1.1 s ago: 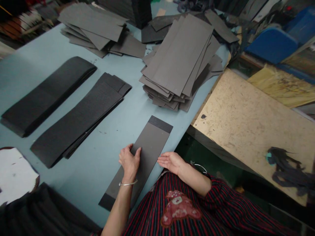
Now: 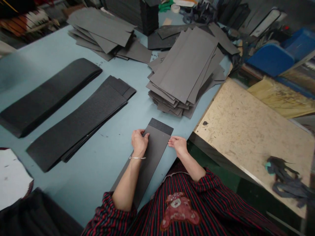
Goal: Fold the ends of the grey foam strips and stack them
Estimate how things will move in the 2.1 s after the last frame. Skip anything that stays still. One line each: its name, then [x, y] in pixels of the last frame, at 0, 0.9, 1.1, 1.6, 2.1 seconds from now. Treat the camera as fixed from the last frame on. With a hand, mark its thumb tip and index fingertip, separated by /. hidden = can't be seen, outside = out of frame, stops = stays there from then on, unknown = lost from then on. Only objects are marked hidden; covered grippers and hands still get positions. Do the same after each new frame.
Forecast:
grey foam strip with black ends: [143, 167] [136, 164] [139, 166] [140, 173] [139, 173]
left hand: [148, 133]/[144, 131] [155, 140]/[148, 130] [140, 164]/[125, 157] [131, 183]/[111, 183] [131, 183]/[111, 182]
right hand: [170, 138]/[170, 138] [156, 140]/[157, 127] [155, 141]/[158, 127] [158, 147]/[153, 138] [157, 146]/[155, 138]

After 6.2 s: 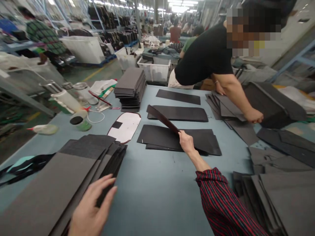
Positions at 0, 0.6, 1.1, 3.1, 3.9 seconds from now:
black backing strip: [165, 120] [177, 149] [178, 145] outside outside
grey foam strip: [288, 200] [288, 200] [288, 200] [288, 200] [313, 195]
left hand: [122, 191]/[122, 183] [140, 148]/[135, 144] [144, 147]/[139, 143] outside/[191, 223] outside
right hand: [179, 135]/[179, 133] [178, 161]/[175, 155] [176, 161]/[174, 153] outside outside

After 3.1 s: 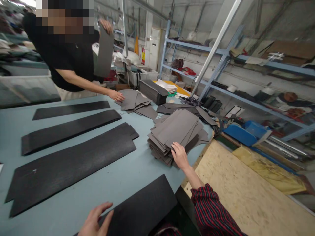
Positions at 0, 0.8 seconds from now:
black backing strip: [133, 213] [172, 172]
left hand: [116, 207]/[115, 201] [169, 132]/[169, 122]
right hand: [173, 151]/[171, 144] [185, 138]/[184, 133]

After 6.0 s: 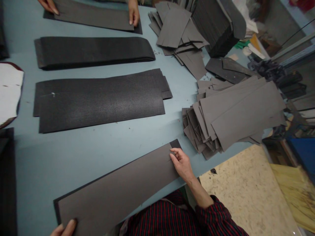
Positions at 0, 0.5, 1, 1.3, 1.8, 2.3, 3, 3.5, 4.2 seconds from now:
grey foam strip: [120, 189] [120, 188] [124, 191] [127, 190] [132, 185] [134, 182] [135, 183] [136, 183] [116, 178]
right hand: [172, 155]/[171, 150] [171, 155]/[170, 151] [171, 154]/[171, 150] [170, 154]/[170, 150] [169, 154]/[170, 149] [168, 154]/[170, 148] [167, 155]/[170, 148] [167, 155]/[170, 148] [164, 151]/[162, 145]

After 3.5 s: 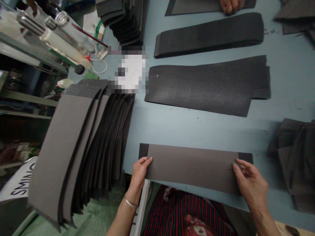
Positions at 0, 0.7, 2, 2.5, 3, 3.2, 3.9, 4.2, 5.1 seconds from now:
black backing strip: [192, 168] [192, 168] [192, 168] [192, 168] [192, 168] [194, 168] [185, 160] [184, 159] [177, 160]
grey foam strip: [192, 168] [181, 155] [186, 165] [185, 163] [184, 162] [185, 162] [179, 153] [186, 153] [185, 154]
left hand: [152, 158]/[152, 161] [167, 154]/[161, 147] [230, 165]/[233, 157] [229, 155]/[229, 148] [230, 155]/[228, 148] [231, 155]/[228, 148] [234, 174]/[235, 164] [197, 172]/[195, 162] [166, 149]/[166, 149]
right hand: [234, 164]/[238, 159] [233, 158]/[232, 151] [237, 190]/[231, 187] [234, 180]/[234, 182] [233, 175]/[234, 181] [234, 176]/[235, 180] [244, 178]/[241, 186] [221, 158]/[222, 151] [182, 130]/[187, 125]

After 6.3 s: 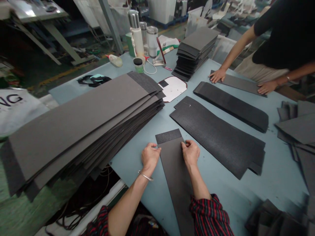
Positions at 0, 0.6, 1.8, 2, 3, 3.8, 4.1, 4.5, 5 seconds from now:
left hand: [160, 148]/[157, 146] [160, 148]/[161, 145] [163, 178]/[162, 174] [163, 179]/[163, 176] [162, 179]/[161, 174] [164, 171]/[161, 167] [161, 159]/[157, 153] [159, 161]/[154, 156] [170, 149]/[174, 139]
right hand: [184, 143]/[186, 141] [183, 143]/[184, 142] [180, 173]/[190, 164] [169, 188]/[185, 172] [167, 183]/[187, 165] [169, 182]/[187, 166] [184, 158]/[191, 151] [177, 147]/[180, 145] [172, 148]/[173, 145]

